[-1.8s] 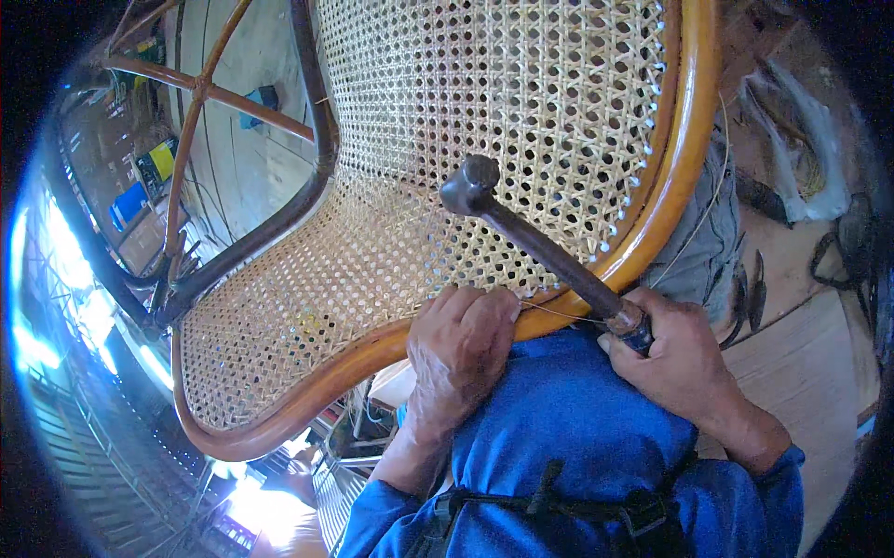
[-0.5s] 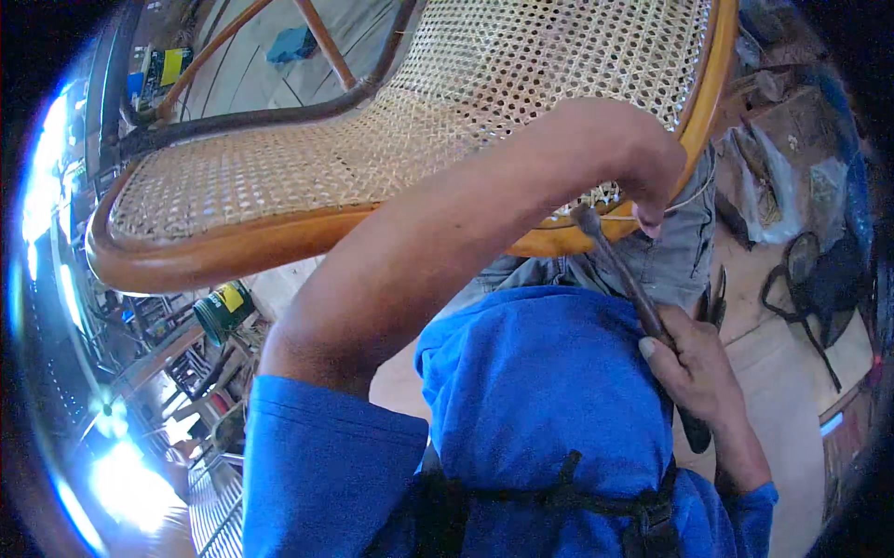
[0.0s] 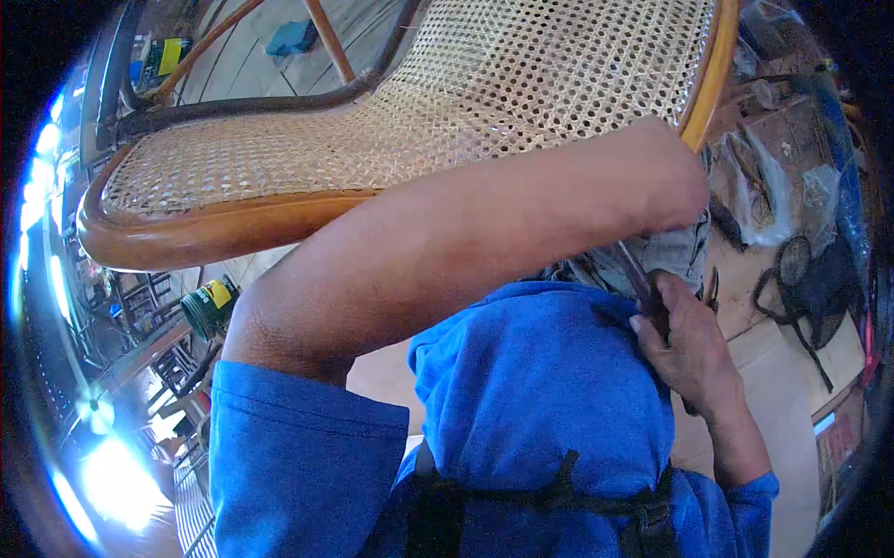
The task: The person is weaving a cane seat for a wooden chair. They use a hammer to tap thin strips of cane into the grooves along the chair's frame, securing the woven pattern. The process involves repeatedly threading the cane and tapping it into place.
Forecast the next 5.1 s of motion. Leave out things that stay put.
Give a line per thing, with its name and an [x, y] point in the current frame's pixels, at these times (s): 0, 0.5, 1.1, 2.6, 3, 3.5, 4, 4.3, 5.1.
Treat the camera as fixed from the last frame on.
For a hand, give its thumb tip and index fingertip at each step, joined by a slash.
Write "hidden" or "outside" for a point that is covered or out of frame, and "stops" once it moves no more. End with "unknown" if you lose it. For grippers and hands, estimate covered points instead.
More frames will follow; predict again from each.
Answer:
dark metal hammer with wrapped grip: [648, 296] [642, 290] [638, 278] [634, 284] [628, 266] [654, 256] [660, 252] [627, 249] [594, 296]
left hand: [652, 220]/[653, 199] [640, 209]/[645, 198] [628, 198]/[619, 180] [628, 200]/[625, 182] [632, 202]/[628, 187] [573, 151]/[507, 121] [507, 203]/[462, 154] [490, 77]/[440, 69] [355, 130]/[369, 62]
right hand: [637, 320]/[653, 276] [631, 308]/[642, 269] [634, 307]/[643, 267] [629, 299]/[639, 264] [621, 292]/[631, 270] [652, 277]/[654, 266] [656, 277]/[663, 261] [628, 271]/[638, 261] [599, 319]/[619, 298]

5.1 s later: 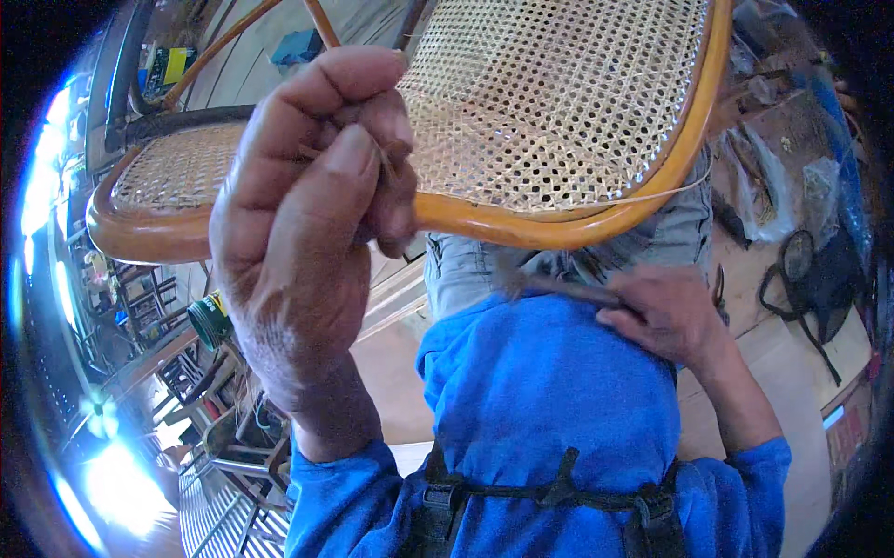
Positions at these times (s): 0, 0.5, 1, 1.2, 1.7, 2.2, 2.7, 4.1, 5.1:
dark metal hammer with wrapped grip: [601, 297] [612, 283] stops
long thin cane strip: [659, 194] [659, 194] hidden hidden hidden hidden hidden [688, 163] hidden
small wooden peg: [380, 156] [564, 194] [623, 220] [638, 201] [632, 217] hidden hidden hidden hidden
left hand: [364, 122]/[376, 61] [458, 142]/[585, 138] [612, 206]/[626, 200] [621, 203]/[636, 211] [619, 227]/[620, 214] [671, 167]/[634, 166] [661, 191]/[656, 178] [650, 167]/[646, 162] [655, 195]/[671, 188]
right hand: [606, 318]/[625, 297] [626, 231]/[633, 213] [648, 190]/[647, 173] [655, 196]/[654, 183] [652, 206]/[638, 208] [616, 207]/[611, 200] [603, 205]/[599, 184] [595, 200]/[594, 188] [609, 207]/[603, 200]

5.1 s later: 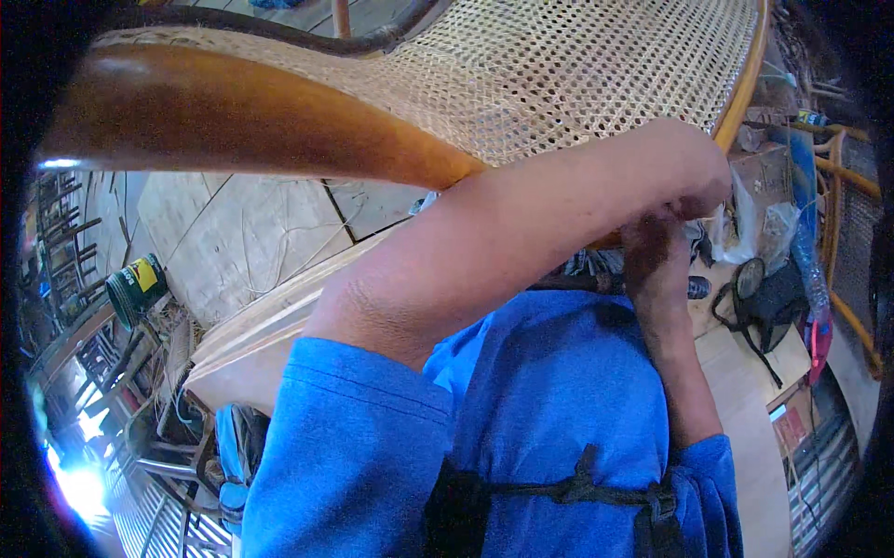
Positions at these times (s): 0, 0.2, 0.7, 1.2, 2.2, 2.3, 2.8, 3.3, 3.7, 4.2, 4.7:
dark metal hammer with wrapped grip: [594, 283] [594, 283] [594, 283] [594, 283] [594, 283] [594, 283] [593, 296] [667, 302] [660, 304] [656, 303] [646, 305]
long thin cane strip: hidden hidden [718, 207] [715, 210] [707, 215] [713, 221] [696, 215] [697, 207] stops
right hand: [628, 214]/[624, 207] [629, 213]/[625, 204] [659, 182]/[631, 163] [658, 190]/[632, 164] [613, 215]/[603, 182] [617, 219]/[609, 188] [615, 317]/[624, 288] [669, 344]/[680, 316] [663, 337]/[672, 310] [652, 333]/[665, 308] [642, 333]/[654, 303]

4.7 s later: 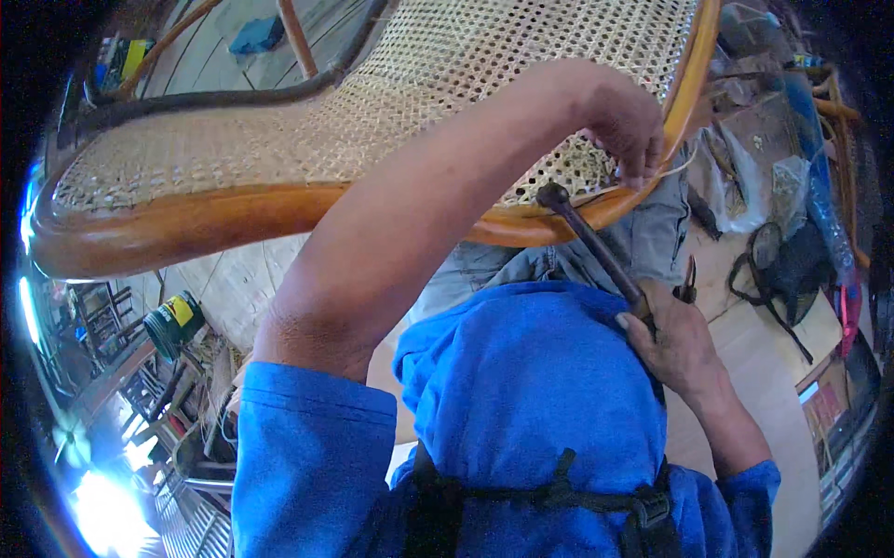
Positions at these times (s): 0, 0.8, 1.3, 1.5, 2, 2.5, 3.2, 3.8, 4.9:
dark metal hammer with wrapped grip: [630, 293] [576, 267] stops
long thin cane strip: [670, 172] [783, 100] [658, 190] stops
bunch of small wooden pegs: hidden hidden hidden hidden hidden [734, 217] [730, 222] [716, 239] hidden
small wooden peg: hidden hidden hidden hidden hidden hidden hidden [753, 237] [676, 239]
left hand: [634, 193]/[639, 177] [741, 119]/[740, 110] [672, 79]/[669, 29] [655, 96]/[655, 42] [787, 200]/[775, 187] [721, 143]/[767, 196] [714, 136]/[772, 206] [737, 208]/[740, 234] [625, 189]/[601, 171]
right hand: [626, 325]/[637, 291] [725, 204]/[727, 195] [717, 216]/[723, 203] [720, 218]/[723, 208] [762, 227]/[758, 224] [763, 237]/[758, 230] [760, 238]/[759, 220] [767, 238]/[763, 226] [691, 233]/[689, 224]

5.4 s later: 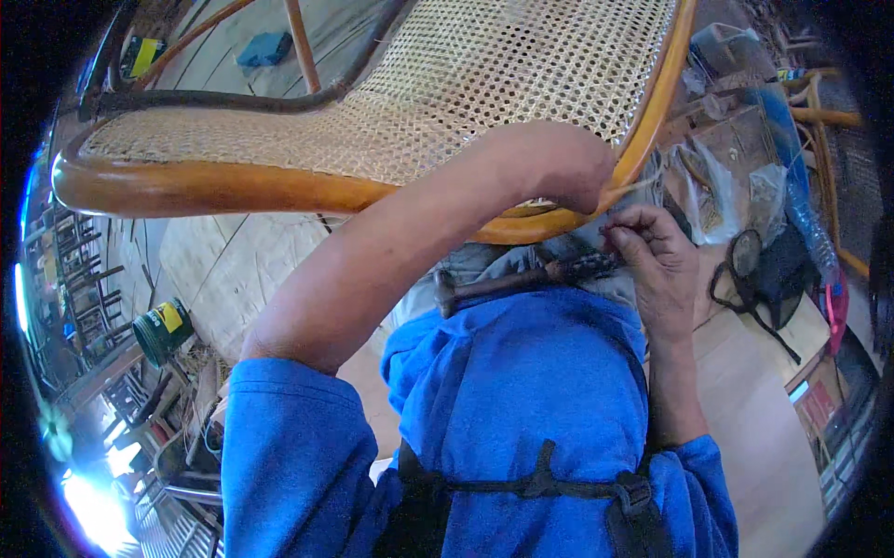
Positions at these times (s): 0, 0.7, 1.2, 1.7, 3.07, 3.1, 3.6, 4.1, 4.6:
long thin cane strip: [626, 188] [632, 158] [642, 142] [643, 143] [647, 150] stops
left hand: [582, 201]/[573, 188] [593, 182]/[590, 173] [594, 180]/[583, 166] [593, 175]/[584, 165] [598, 170]/[592, 163] [598, 170]/[593, 163] [601, 168]/[600, 164] [610, 174]/[599, 175] [602, 161]/[593, 152]
right hand: [617, 233]/[616, 222] [582, 200]/[567, 188] [563, 198]/[561, 185] [564, 198]/[564, 187] [560, 197]/[563, 182] [559, 197]/[562, 182] [561, 197]/[557, 182] [572, 198]/[565, 187] [576, 196]/[572, 190]

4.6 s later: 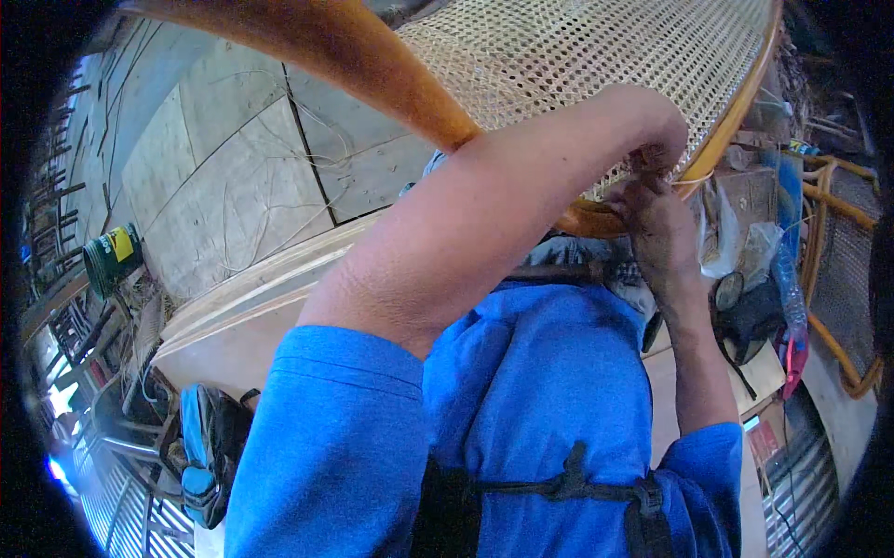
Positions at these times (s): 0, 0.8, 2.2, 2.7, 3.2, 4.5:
dark metal hammer with wrapped grip: [587, 271] [587, 271] [671, 286] [663, 288] [673, 280] [619, 280]
long thin cane strip: [689, 181] [685, 182] [682, 187] [669, 191] [671, 193] [718, 204]
left hand: [648, 177]/[638, 164] [650, 181]/[648, 173] [629, 189]/[633, 182] [637, 197]/[638, 188] [645, 204]/[643, 193] [701, 48]/[734, 123]
right hand: [624, 202]/[620, 195] [613, 199]/[611, 188] [652, 331]/[662, 310] [653, 302]/[656, 311] [661, 293]/[658, 311] [587, 296]/[590, 270]

